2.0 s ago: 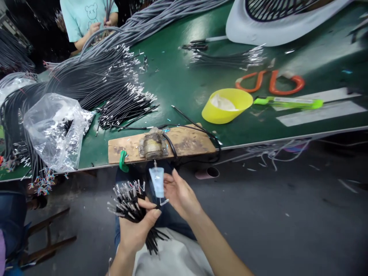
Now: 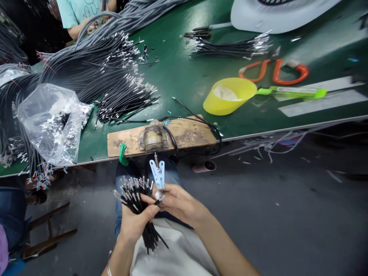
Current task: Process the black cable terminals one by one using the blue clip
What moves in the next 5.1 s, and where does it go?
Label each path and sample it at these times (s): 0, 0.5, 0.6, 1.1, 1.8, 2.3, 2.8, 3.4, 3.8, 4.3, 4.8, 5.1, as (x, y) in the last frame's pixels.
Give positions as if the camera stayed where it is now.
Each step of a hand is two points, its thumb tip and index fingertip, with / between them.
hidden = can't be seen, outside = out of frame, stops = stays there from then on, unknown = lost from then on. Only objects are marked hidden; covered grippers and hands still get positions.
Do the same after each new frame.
bundle of short black cables: (140, 209) (135, 212) (137, 214) (135, 211) (135, 201) (136, 210) (137, 206) (139, 211) (142, 209) (140, 207) (137, 207) (139, 211)
left hand: (156, 204)/(155, 207) (151, 205)/(148, 208) (150, 204)/(148, 209) (151, 205)/(149, 207) (154, 197)/(151, 197) (150, 200)/(151, 196) (146, 195)/(151, 199) (149, 197)/(151, 205) (152, 198)/(153, 208) (155, 200)/(155, 208) (152, 192)/(147, 202) (151, 191)/(146, 202)
right hand: (159, 197)/(157, 201) (169, 181)/(148, 184) (164, 196)/(148, 192) (159, 202)/(155, 200) (161, 160)/(148, 169) (160, 192)/(152, 193) unknown

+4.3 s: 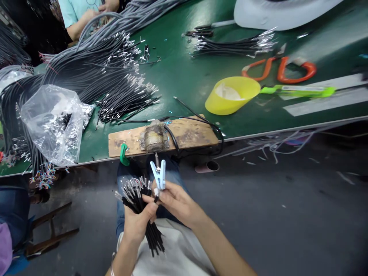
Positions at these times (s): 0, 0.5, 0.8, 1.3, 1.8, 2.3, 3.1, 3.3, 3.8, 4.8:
bundle of short black cables: (140, 207) (137, 206) (140, 210) (135, 210) (137, 201) (137, 208) (138, 210) (130, 207) (135, 201) (138, 209)
left hand: (155, 200)/(155, 207) (153, 192)/(148, 202) (151, 191)/(147, 202) (156, 206)/(150, 206) (157, 196)/(154, 198) (154, 198)/(150, 194) (157, 205)/(154, 204) (148, 202)/(148, 202) (154, 194)/(158, 195) (151, 199)/(151, 192)
right hand: (156, 192)/(154, 196) (163, 188)/(163, 190) (161, 191)/(160, 193) (164, 167)/(157, 174) (167, 157)/(151, 170) (168, 186)/(171, 193) (168, 179)/(165, 185) (157, 160)/(152, 171) (162, 158)/(146, 167) (152, 190)/(151, 198)

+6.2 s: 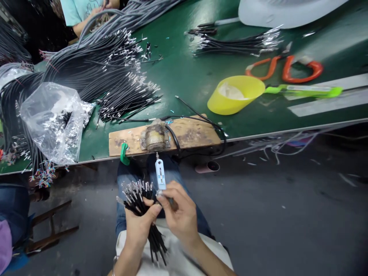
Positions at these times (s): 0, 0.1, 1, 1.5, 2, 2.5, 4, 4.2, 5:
bundle of short black cables: (143, 212) (141, 211) (137, 202) (137, 211) (141, 215) (143, 215) (136, 203) (136, 205) (144, 216)
left hand: (157, 202)/(154, 210) (153, 199)/(154, 211) (156, 194)/(154, 198) (154, 203)/(154, 195) (151, 203)/(150, 208) (153, 202)/(156, 211) (156, 197)/(154, 197) (156, 198)/(155, 199) (158, 203)/(157, 208)
right hand: (160, 193)/(159, 203) (159, 195)/(157, 202) (163, 159)/(150, 170) (168, 188)/(169, 192) (160, 190)/(161, 202) (160, 193)/(156, 203) (158, 160)/(150, 172) unknown

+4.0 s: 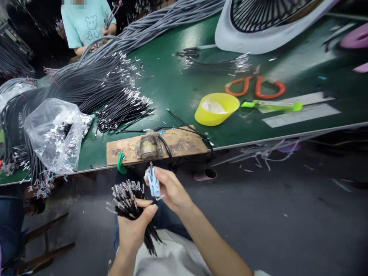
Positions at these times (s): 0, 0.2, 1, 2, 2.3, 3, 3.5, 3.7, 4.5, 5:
bundle of short black cables: (133, 212) (133, 214) (142, 225) (138, 219) (132, 220) (134, 214) (142, 221) (148, 231) (146, 227) (142, 221)
left hand: (152, 205)/(151, 205) (153, 206)/(151, 207) (154, 211)/(154, 216) (154, 210)/(156, 216) (151, 214)/(149, 213) (154, 209)/(152, 210) (155, 214)/(156, 216) (166, 231)/(161, 228) (159, 217)/(157, 218) (153, 203)/(153, 217)

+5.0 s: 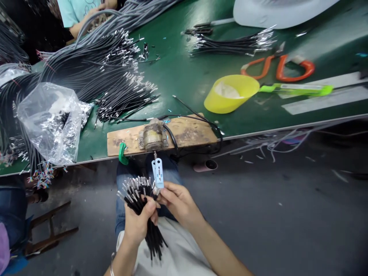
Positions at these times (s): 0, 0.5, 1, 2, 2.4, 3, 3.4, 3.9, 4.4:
bundle of short black cables: (143, 210) (141, 209) (139, 207) (131, 202) (133, 202) (141, 210) (142, 213) (143, 211) (137, 209)
left hand: (155, 194)/(154, 206) (157, 200)/(152, 207) (152, 195)/(149, 203) (154, 198)/(151, 199) (155, 198)/(153, 199) (156, 202)/(154, 202) (153, 200)/(156, 211) (156, 199)/(154, 206) (155, 200)/(154, 204)
right hand: (160, 188)/(153, 196) (160, 191)/(161, 201) (161, 190)/(163, 198) (158, 159)/(153, 170) (171, 160)/(159, 170) (152, 192)/(151, 202) (155, 190)/(153, 197) (164, 192)/(159, 197) (165, 189)/(166, 194)

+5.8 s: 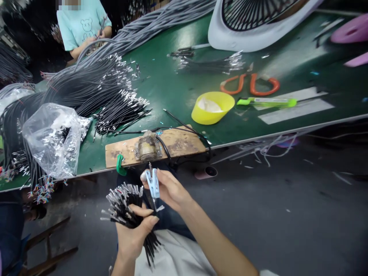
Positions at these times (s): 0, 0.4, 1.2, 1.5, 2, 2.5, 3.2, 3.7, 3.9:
bundle of short black cables: (131, 216) (134, 212) (138, 221) (142, 223) (141, 223) (144, 225) (143, 221) (138, 218) (136, 217)
left hand: (154, 214)/(151, 214) (154, 206)/(150, 208) (152, 210)/(153, 208) (156, 211)/(154, 208) (147, 205)/(149, 215) (150, 208)/(154, 219) (154, 208)/(157, 221) (148, 204)/(151, 217) (149, 204)/(151, 218)
right hand: (155, 169)/(144, 179) (160, 166)/(145, 178) (156, 194)/(157, 202) (148, 200)/(152, 210) (151, 200)/(153, 210) (156, 197)/(151, 206) (153, 205)/(154, 209) (159, 212)/(154, 217) (157, 208)/(156, 205)

